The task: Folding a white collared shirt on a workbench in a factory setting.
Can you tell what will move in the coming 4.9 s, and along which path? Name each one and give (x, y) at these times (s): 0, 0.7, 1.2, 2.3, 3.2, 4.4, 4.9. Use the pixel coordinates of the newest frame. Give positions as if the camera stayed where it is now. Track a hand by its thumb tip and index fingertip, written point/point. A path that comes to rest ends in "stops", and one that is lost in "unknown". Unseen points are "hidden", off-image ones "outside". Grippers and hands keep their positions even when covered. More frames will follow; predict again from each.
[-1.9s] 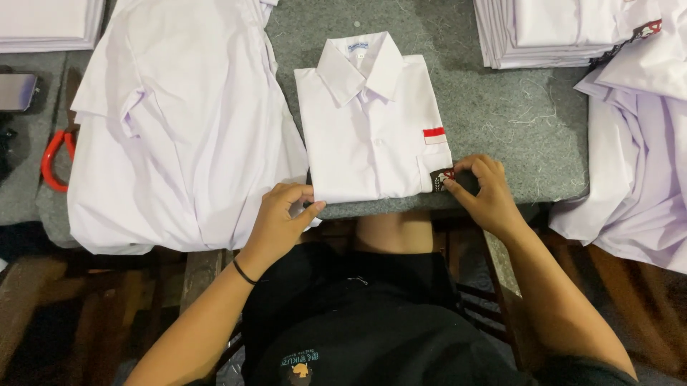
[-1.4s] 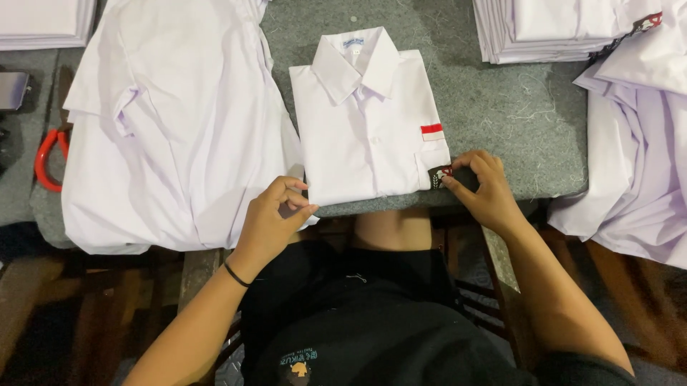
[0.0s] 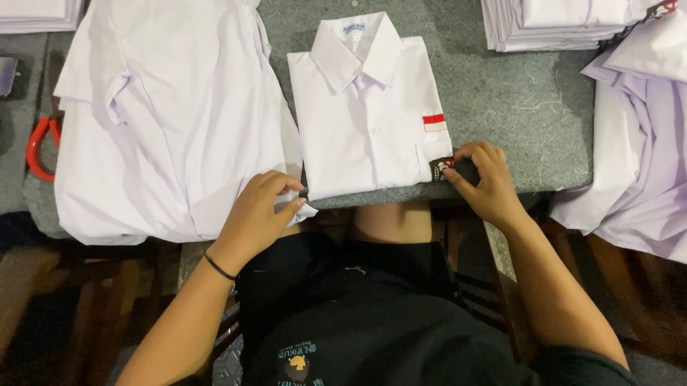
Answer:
folded white collared shirt: (368, 113) (368, 113) (368, 113) (368, 113) (368, 113) (373, 115) (384, 114)
left hand: (303, 204)/(300, 193) (299, 203)/(295, 209) (315, 188)/(308, 202) (371, 209)/(380, 178) (374, 191)/(389, 175) (303, 114)/(290, 107) (317, 67)/(309, 68)
right hand: (444, 172)/(454, 162) (444, 168)/(452, 159) (384, 192)/(389, 194) (390, 192)/(393, 191) (398, 209)/(408, 210) (441, 78)/(430, 88) (453, 83)/(437, 84)

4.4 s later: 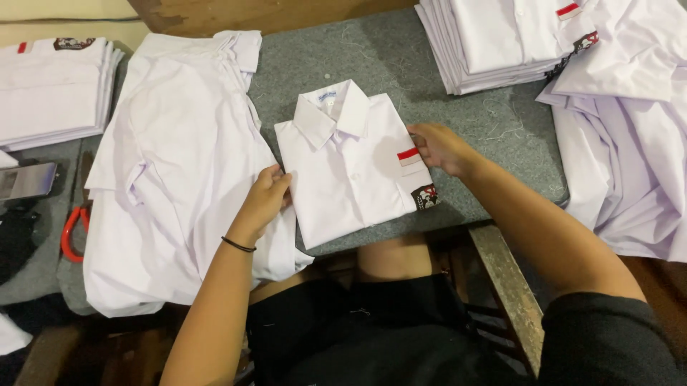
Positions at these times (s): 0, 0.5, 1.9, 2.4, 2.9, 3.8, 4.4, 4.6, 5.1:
folded white collared shirt: (352, 165) (358, 163) outside outside outside stops
left hand: (288, 174)/(278, 169) (292, 136)/(289, 137) outside outside (531, 69)/(550, 15) (493, 55)/(500, 19) (486, 60)/(495, 48) (469, 75)/(477, 69) (345, 107)/(343, 103)
right hand: (405, 126)/(400, 134) (412, 129)/(401, 132) outside outside outside outside outside (509, 20)/outside (364, 118)/(357, 98)

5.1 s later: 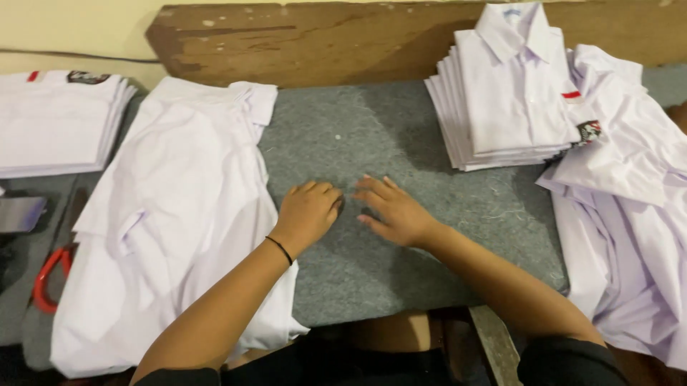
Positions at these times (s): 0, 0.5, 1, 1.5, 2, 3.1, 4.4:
loose white short-sleeved shirt: (182, 220) (182, 220) (185, 256) (186, 257) (188, 255) (227, 303) (348, 313)
left hand: (340, 206)/(337, 199) (237, 199)/(231, 183) (206, 158)/(196, 145) (222, 147)/(205, 145) (205, 148)/(200, 150) (221, 349)/(232, 332) (280, 360)/(255, 303)
right hand: (360, 221)/(353, 198) (259, 211)/(258, 196) (238, 148)/(235, 142) (234, 145)/(235, 135) (239, 141)/(232, 129) (363, 158)/(366, 152) (474, 233)/(468, 245)

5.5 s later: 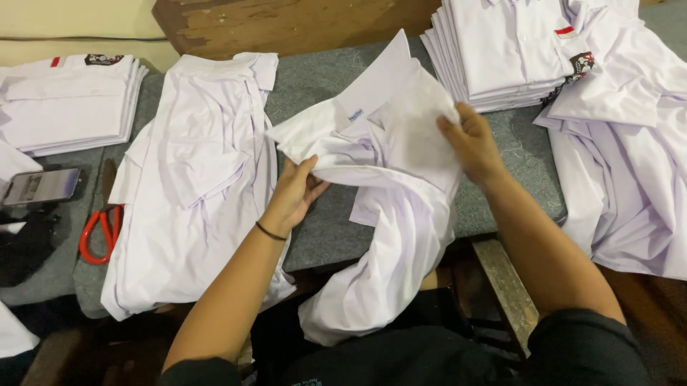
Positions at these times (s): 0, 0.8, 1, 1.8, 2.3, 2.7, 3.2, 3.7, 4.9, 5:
loose white short-sleeved shirt: (392, 198) (407, 186) (405, 188) (356, 183) (354, 200) (354, 202) (362, 197) (364, 196) (369, 201) (370, 200)
left hand: (316, 151)/(308, 146) (297, 138)/(294, 137) (322, 133)/(304, 125) (236, 116)/(236, 105) (246, 123)/(237, 112) (244, 134)/(240, 121) (269, 152)/(256, 134) (270, 158)/(255, 137) (339, 168)/(354, 138) (341, 165)/(359, 136)
right hand: (436, 115)/(437, 116) (330, 214)/(326, 185) (337, 218)/(328, 195) (429, 232)/(421, 212) (396, 141)/(407, 121) (422, 102)/(427, 109) (429, 118)/(433, 103) (446, 121)/(448, 107) (346, 165)/(360, 128) (343, 151)/(350, 123)

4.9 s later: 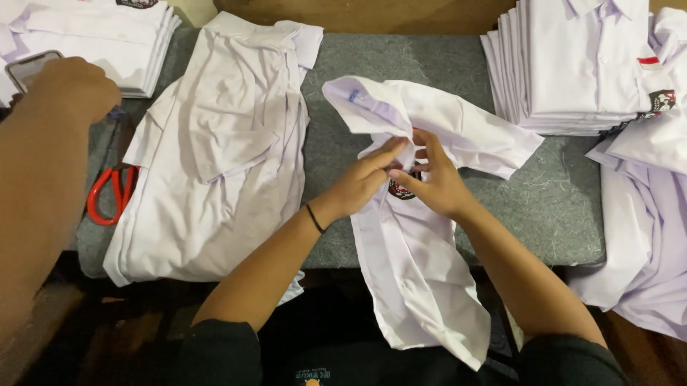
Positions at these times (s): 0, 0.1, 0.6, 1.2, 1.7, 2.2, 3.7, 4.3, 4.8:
loose white short-sleeved shirt: (408, 214) (409, 213) (418, 207) (443, 176) (439, 176) (409, 203) (371, 184) (381, 186) (376, 182)
left hand: (382, 172)/(405, 143) (384, 170)/(411, 142) (386, 198)/(377, 165) (445, 268)/(444, 213) (373, 241)/(366, 242) (392, 316)/(403, 290) (334, 104)/(334, 83) (431, 156)/(442, 137) (430, 151)/(440, 136)
right hand: (392, 171)/(412, 132) (389, 155)/(402, 124) (449, 97)/(444, 104) (493, 58)/(485, 51) (549, 46)/(537, 40) (464, 101)/(462, 99) (466, 107)/(468, 105) (474, 104)/(483, 88) (430, 94)/(421, 86)

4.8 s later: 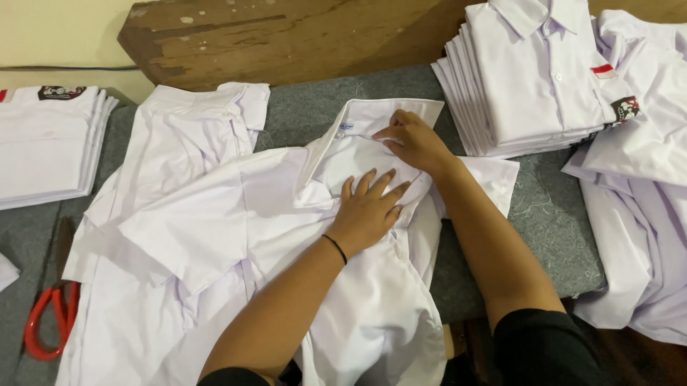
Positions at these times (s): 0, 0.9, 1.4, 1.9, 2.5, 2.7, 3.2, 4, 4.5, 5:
left hand: (399, 208)/(407, 188) (392, 165)/(386, 144) (394, 161)/(387, 141) (391, 159)/(381, 138) (386, 157)/(384, 138) (384, 159)/(384, 139) (384, 157)/(384, 134) (384, 155)/(388, 139) (383, 156)/(390, 138) (383, 160)/(390, 137)
right hand: (389, 142)/(378, 135) (389, 128)/(391, 127) (388, 127)/(388, 127) (396, 117)/(393, 120) (395, 123)/(394, 124) (395, 122)/(393, 123) (398, 126)/(394, 122) (384, 125)/(384, 121) (394, 135)/(394, 136) (392, 132)/(397, 134)

